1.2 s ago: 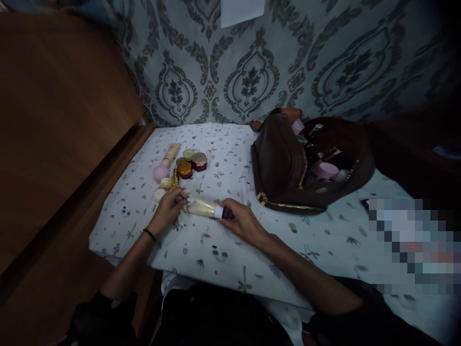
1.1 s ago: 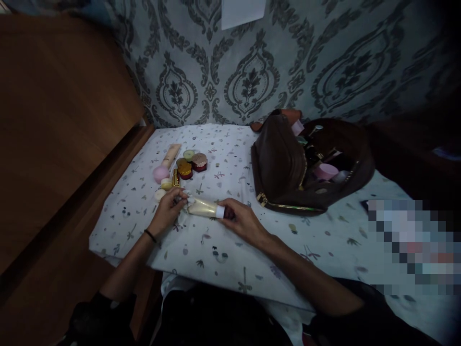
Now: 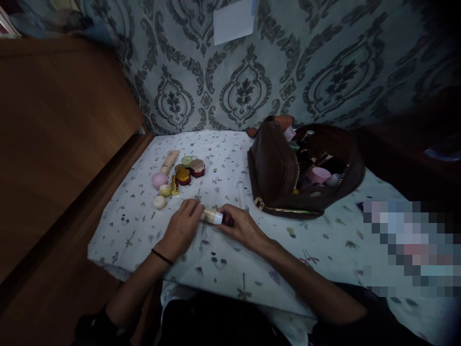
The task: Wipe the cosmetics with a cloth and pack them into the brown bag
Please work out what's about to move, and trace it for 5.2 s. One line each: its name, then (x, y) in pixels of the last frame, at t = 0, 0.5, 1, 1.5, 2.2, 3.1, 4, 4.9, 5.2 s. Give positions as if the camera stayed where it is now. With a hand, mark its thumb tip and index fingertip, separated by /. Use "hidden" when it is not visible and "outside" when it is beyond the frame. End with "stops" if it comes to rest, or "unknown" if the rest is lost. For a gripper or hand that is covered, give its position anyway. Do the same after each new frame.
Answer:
small white wiping cloth: hidden (190, 217) (222, 220) (183, 220) (205, 221) (197, 222) (182, 215) (180, 213) (192, 211)
left hand: (196, 214)/(205, 212) (182, 214)/(193, 212) (216, 224)/(227, 220) (176, 220)/(187, 215) (197, 219)/(209, 217) (191, 222)/(202, 217) (175, 217)/(187, 211) (175, 214)/(185, 206) (184, 210)/(197, 202)

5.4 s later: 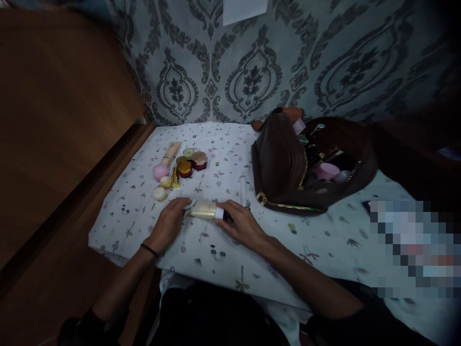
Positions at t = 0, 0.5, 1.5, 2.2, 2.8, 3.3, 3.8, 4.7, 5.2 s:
pale yellow cosmetic tube with white cap: (206, 210) (205, 209) (203, 204) (209, 197) (212, 190) (215, 196) (214, 212) (208, 207) (211, 213)
small white wiping cloth: (187, 208) (186, 219) (173, 205) (196, 197) (200, 202) (204, 206) (202, 212) (187, 202) (192, 189)
left hand: (180, 210)/(192, 203) (184, 225)/(191, 217) (173, 193)/(171, 194) (186, 178)/(188, 183) unknown
right hand: (216, 218)/(212, 207) (217, 219)/(214, 207) (217, 218)/(217, 208) (211, 222)/(218, 215) (217, 215)/(222, 208) (225, 205)/(226, 192) (221, 209)/(229, 218) (214, 218)/(214, 202) (215, 222)/(213, 207)

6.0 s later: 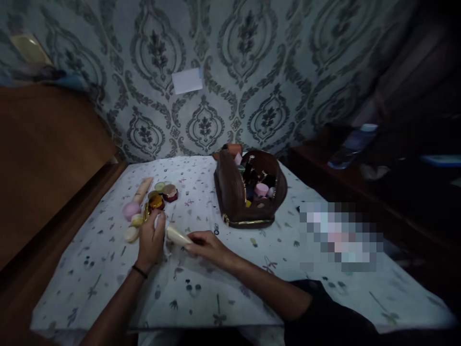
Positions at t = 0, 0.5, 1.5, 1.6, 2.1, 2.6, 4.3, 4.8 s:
pale yellow cosmetic tube with white cap: (179, 236) (199, 222) (261, 137) (254, 137) hidden hidden hidden hidden
small white wiping cloth: (161, 229) (174, 235) hidden hidden hidden hidden (227, 172) (226, 173)
left hand: (163, 213)/(165, 222) (177, 214)/(177, 205) (240, 159)/(242, 161) (239, 159)/(239, 161) (237, 161)/(237, 163) (238, 161)/(239, 161) (244, 155)/(241, 156) (245, 155)/(242, 155)
right hand: (184, 247)/(182, 245) (205, 238)/(204, 213) (259, 128)/(264, 123) (253, 127)/(256, 125) (232, 150)/(236, 146) (230, 151)/(235, 155) (226, 142)/(226, 142) unknown

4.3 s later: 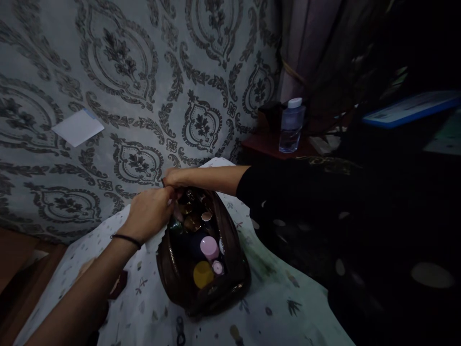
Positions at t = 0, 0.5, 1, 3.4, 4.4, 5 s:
left hand: (170, 200)/(172, 199) (170, 201)/(171, 198) (173, 204)/(173, 199) (76, 323)/(76, 308) (46, 331)/(59, 321) (76, 328)/(73, 334)

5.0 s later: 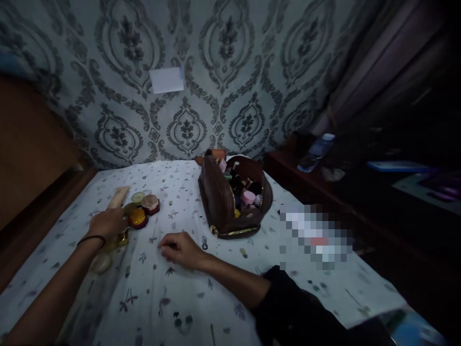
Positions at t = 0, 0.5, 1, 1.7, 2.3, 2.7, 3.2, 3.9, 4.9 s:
small white wiping cloth: hidden hidden (153, 221) (170, 239) (161, 250) (173, 243) (165, 250) (146, 270) (159, 260)
small shiny gold tube: (123, 236) (147, 238) (179, 239) (172, 262) (167, 250) (179, 238) (173, 245) (167, 250) (171, 249)
right hand: (162, 251)/(157, 252) (156, 248)/(153, 241) (178, 243)/(175, 236) (170, 265)/(170, 259) (167, 265)/(171, 248) (173, 251)/(180, 240) (175, 248)/(176, 242) (178, 253)/(171, 247) (177, 253)/(172, 248)

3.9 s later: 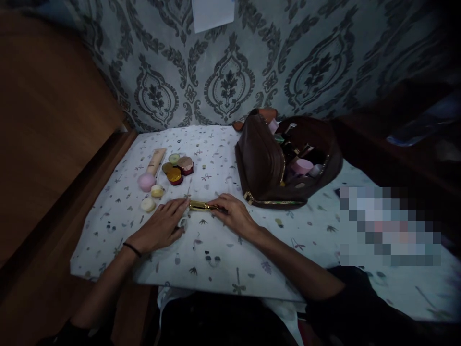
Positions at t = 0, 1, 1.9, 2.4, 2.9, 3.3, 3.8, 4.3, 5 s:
small white wiping cloth: (184, 217) (195, 212) (194, 209) (193, 207) stops
left hand: (183, 224)/(193, 200) (189, 209)/(201, 201) (200, 212)/(209, 204) (186, 208)/(198, 197) (192, 208)/(198, 196) (184, 206)/(192, 198) (193, 206)/(200, 200) (196, 209)/(202, 201) (185, 202)/(193, 198)

